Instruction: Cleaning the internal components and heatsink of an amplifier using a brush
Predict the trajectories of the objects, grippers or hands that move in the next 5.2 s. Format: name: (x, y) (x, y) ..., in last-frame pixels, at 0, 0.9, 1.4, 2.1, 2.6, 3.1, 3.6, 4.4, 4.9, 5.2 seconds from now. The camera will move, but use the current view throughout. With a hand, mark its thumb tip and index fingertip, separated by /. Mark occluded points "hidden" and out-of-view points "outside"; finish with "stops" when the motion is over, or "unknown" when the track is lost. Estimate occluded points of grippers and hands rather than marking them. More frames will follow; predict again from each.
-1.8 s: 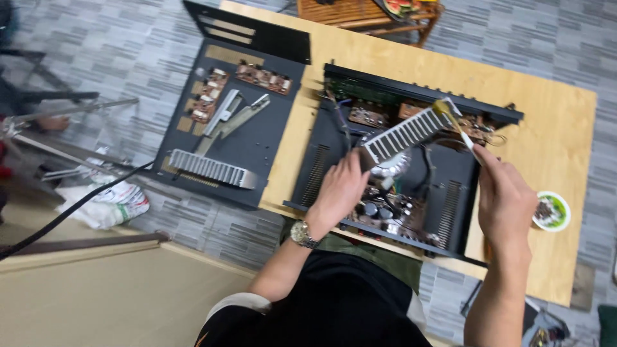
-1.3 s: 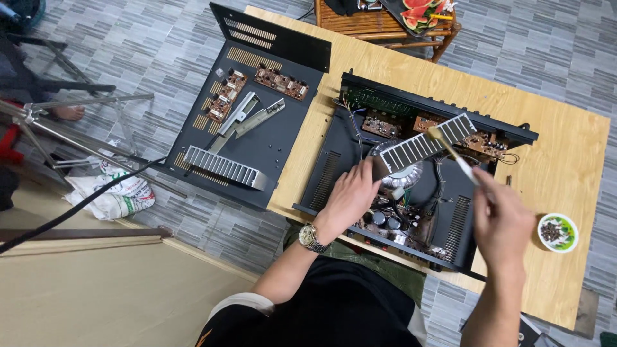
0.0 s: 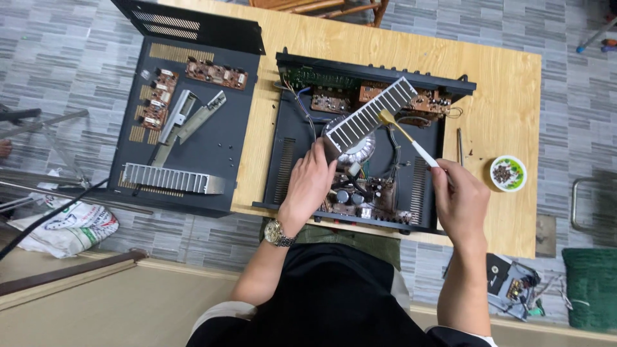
white-handled brush: (413, 142) (397, 160) (383, 166) (357, 158) (364, 155) (369, 153) (380, 148) (403, 162) (395, 134) (378, 141)
right hand: (437, 168)/(432, 165) (418, 181)/(415, 177) (406, 189)/(403, 184) (381, 179)/(377, 175) (386, 176)/(384, 172) (390, 175)/(385, 171) (402, 171)/(398, 168) (426, 185)/(423, 184) (416, 159)/(413, 157) (402, 167)/(403, 165)

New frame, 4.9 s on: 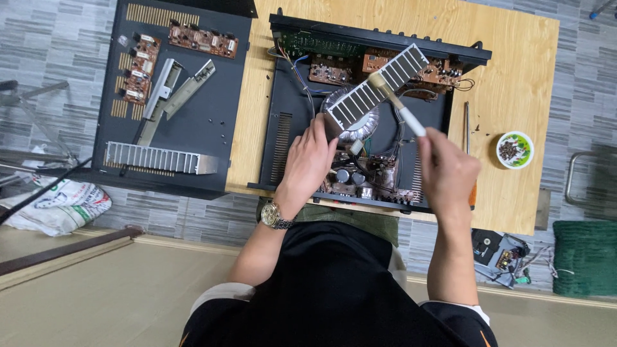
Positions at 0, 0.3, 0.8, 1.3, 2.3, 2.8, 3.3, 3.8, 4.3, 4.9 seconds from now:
white-handled brush: (402, 110) (383, 118) (400, 106) (393, 127) (364, 147) (419, 115) (447, 83) (400, 116) (423, 104) (433, 95)
right hand: (424, 138)/(421, 135) (408, 146)/(409, 145) (420, 133)/(419, 130) (418, 152)/(413, 150) (392, 168)/(388, 163) (441, 138)/(442, 157) (460, 111)/(461, 117) (426, 145)/(425, 152) (445, 134)/(446, 143) (447, 126)/(451, 133)

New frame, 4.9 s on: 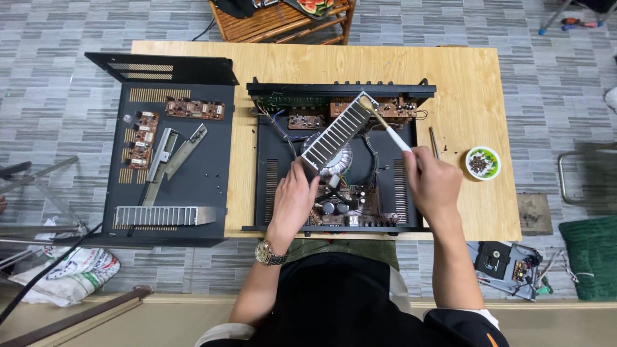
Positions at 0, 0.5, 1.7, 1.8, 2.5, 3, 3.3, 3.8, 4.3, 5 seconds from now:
white-handled brush: (389, 129) (355, 162) (384, 128) (376, 130) (383, 126) (370, 149) (381, 145) (374, 146) (390, 130) (381, 141)
right hand: (406, 153)/(411, 158) (380, 182)/(382, 184) (400, 152)/(405, 161) (393, 151)/(401, 163) (402, 148)/(406, 155) (387, 173)/(392, 182) (398, 169)/(404, 172) (391, 172)/(395, 179) (403, 154)/(408, 161) (395, 167)/(399, 174)

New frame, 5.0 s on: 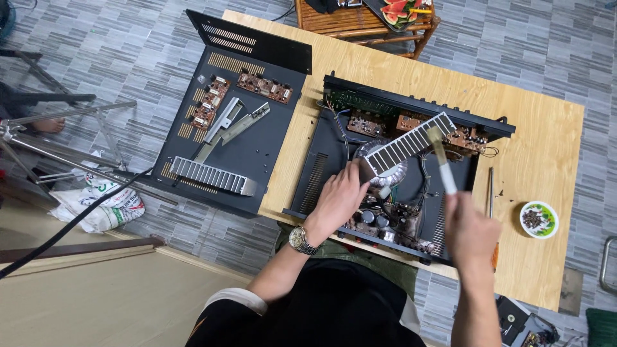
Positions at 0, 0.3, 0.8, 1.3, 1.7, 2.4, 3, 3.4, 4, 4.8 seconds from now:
white-handled brush: (444, 167) (424, 180) (456, 169) (447, 163) (442, 166) (400, 189) (435, 170) (434, 172) (444, 168) (404, 187)
right hand: (452, 197)/(454, 205) (443, 209)/(447, 217) (468, 197)/(468, 203) (456, 194)/(457, 200) (448, 199)/(450, 205) (418, 218)/(426, 228) (447, 202)/(449, 211) (445, 205)/(448, 212) (459, 196)/(456, 203) (427, 214)/(434, 226)

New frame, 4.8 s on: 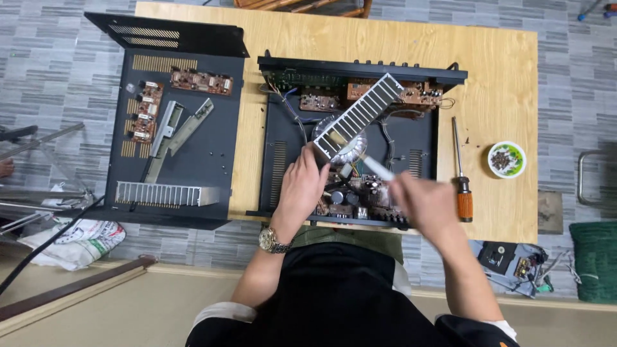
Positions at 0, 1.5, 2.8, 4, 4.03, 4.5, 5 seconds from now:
white-handled brush: (366, 160) (417, 126) (393, 121) (377, 154) (371, 160) (408, 107) (409, 113)
right hand: (394, 182)/(403, 193) (435, 153)/(438, 162) (413, 147)/(420, 155) (397, 186)/(399, 191) (396, 188)/(398, 193) (425, 140)/(419, 115) (425, 146)/(414, 124)

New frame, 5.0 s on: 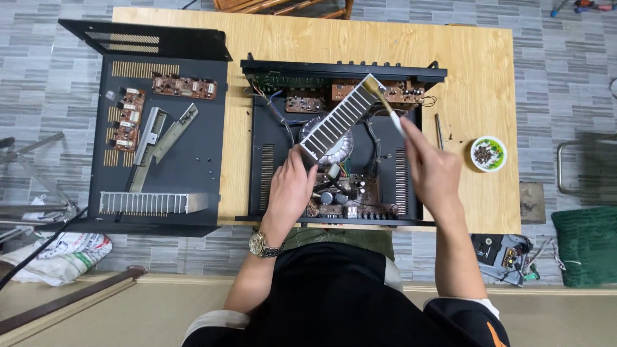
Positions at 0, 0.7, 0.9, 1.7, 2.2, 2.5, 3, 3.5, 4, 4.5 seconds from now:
finned aluminium heatsink: (341, 119) (344, 118) (345, 119) (354, 111) stops
white-handled brush: (392, 114) (392, 130) (344, 184) (422, 151) (420, 153) (420, 155) (417, 153) (415, 152) (417, 154) (388, 157)
left hand: (316, 167)/(300, 148) (318, 167)/(300, 148) (317, 170)/(300, 148) (356, 133)/(344, 92) (353, 130)/(346, 96) (355, 133)/(346, 97) (355, 130)/(346, 96) (355, 130)/(346, 94) (360, 124)/(350, 92) (356, 125)/(345, 93)
right hand: (410, 145)/(398, 124) (409, 160)/(398, 139) (373, 204)/(357, 189) (432, 180)/(414, 177) (430, 183)/(412, 180) (429, 185)/(413, 181) (425, 183)/(411, 178) (424, 183)/(411, 176) (423, 186)/(415, 179) (402, 184)/(397, 176)

